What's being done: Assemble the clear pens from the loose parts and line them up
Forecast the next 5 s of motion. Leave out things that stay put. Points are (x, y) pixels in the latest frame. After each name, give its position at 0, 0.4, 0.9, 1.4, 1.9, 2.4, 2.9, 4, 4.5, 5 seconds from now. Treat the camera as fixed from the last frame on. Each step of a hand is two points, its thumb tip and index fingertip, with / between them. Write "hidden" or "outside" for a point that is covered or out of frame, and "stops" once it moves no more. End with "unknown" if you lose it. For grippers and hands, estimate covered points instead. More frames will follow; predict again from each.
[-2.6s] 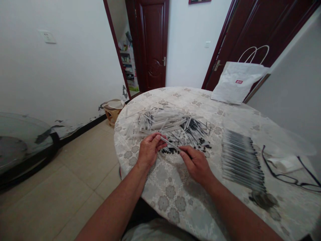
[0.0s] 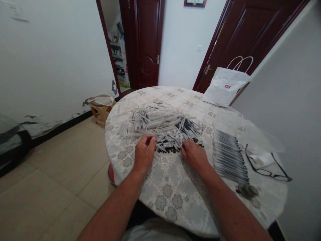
clear pen barrel: hidden hidden (144, 135) (145, 143) (139, 135) (135, 137) (142, 138) (168, 144) (153, 137) (153, 139)
thin black ink refill: hidden (189, 146) (190, 147) (189, 148) (187, 148) (181, 152) (173, 146) hidden hidden hidden
left hand: (155, 138)/(155, 139) (153, 138)/(152, 131) (151, 134)/(149, 132) (153, 143)/(149, 141) (146, 141)/(145, 140) (142, 139)/(143, 139) (153, 139)/(150, 137) (176, 151)/(175, 149) (158, 138)/(156, 137) (159, 139)/(157, 137)
right hand: (182, 147)/(184, 148) (186, 145)/(186, 145) (186, 146)/(186, 146) (185, 147)/(185, 146) (183, 148)/(183, 148) (179, 153)/(178, 153) (181, 150)/(180, 150) (178, 155)/(180, 161) (177, 152)/(175, 153) (175, 156)/(174, 155)

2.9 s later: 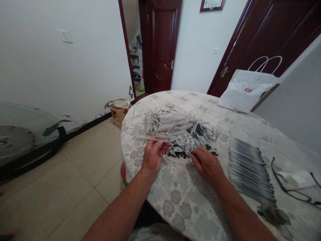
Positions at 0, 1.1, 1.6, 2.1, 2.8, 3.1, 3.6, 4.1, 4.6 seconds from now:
clear pen barrel: (153, 139) (178, 148) (164, 140) (164, 141) (163, 142) (172, 146) stops
left hand: (164, 141)/(161, 139) (187, 156)/(185, 154) (169, 141)/(167, 139) (170, 142)/(168, 140) (173, 144)/(169, 142) (180, 148)/(177, 146) (182, 150)/(180, 148) (184, 152)/(181, 149) (184, 152)/(181, 150)
right hand: (192, 156)/(191, 155) (189, 160)/(190, 167) (188, 157)/(186, 158) (185, 161)/(184, 160) (186, 154)/(184, 153) (189, 152)/(189, 149) (188, 152)/(187, 150) (189, 152)/(186, 153) (189, 153)/(187, 158)

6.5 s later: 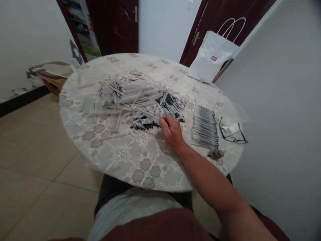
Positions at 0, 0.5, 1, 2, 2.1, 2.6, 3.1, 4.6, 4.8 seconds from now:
right hand: (161, 121)/(161, 126) (160, 121)/(160, 126) (166, 121)/(164, 124) (171, 119)/(168, 124) (171, 119)/(168, 125) (168, 120)/(167, 124) (163, 124)/(162, 123) (163, 118)/(164, 130) (163, 118)/(162, 130)

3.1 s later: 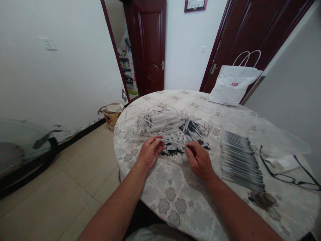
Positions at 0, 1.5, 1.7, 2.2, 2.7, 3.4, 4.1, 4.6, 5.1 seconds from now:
clear pen barrel: (174, 142) (171, 145) (171, 145) (168, 146) (168, 146) (171, 141) (177, 149) (238, 151) (241, 154)
left hand: (161, 140)/(161, 137) (162, 140)/(163, 139) (162, 140)/(163, 137) (160, 138)/(160, 137) (161, 139)/(162, 138) (161, 138)/(160, 136) (172, 148)/(172, 144) (152, 153)/(151, 147) (141, 162)/(141, 156)
right hand: (187, 149)/(186, 148) (186, 144)/(188, 156) (186, 144)/(186, 156) (178, 153)/(175, 152) (179, 150)/(177, 159) (187, 147)/(181, 143) (186, 156)/(185, 154) (249, 159)/(244, 157) (257, 163)/(255, 163)

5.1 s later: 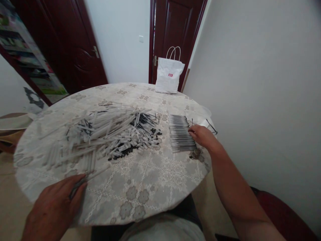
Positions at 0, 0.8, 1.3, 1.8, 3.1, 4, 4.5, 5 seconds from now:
clear pen barrel: (98, 173) (98, 173) (98, 173) hidden (110, 139) (109, 140) (106, 140) (105, 140)
thin black ink refill: hidden hidden hidden hidden hidden (148, 128) (139, 133) hidden
right hand: (190, 134)/(189, 134) (192, 157)/(192, 154) (191, 159)/(187, 152) (186, 162)/(185, 163) (144, 134)/(145, 132) (152, 128)/(152, 128) (152, 128)/(152, 129) unknown

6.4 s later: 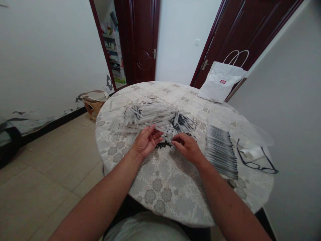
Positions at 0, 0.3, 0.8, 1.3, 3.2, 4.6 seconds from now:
clear pen barrel: (152, 127) (149, 125) (152, 127) (160, 130) (159, 131) (161, 132)
left hand: (155, 126)/(156, 128) (152, 124)/(152, 126) (156, 126)/(154, 127) (162, 130)/(159, 129) (164, 132)/(162, 131) (165, 133)/(163, 132)
right hand: (172, 143)/(172, 143) (167, 147)/(166, 147) (171, 139)/(170, 139) (174, 135)/(174, 135) (173, 138)/(173, 136) (176, 136)/(174, 140)

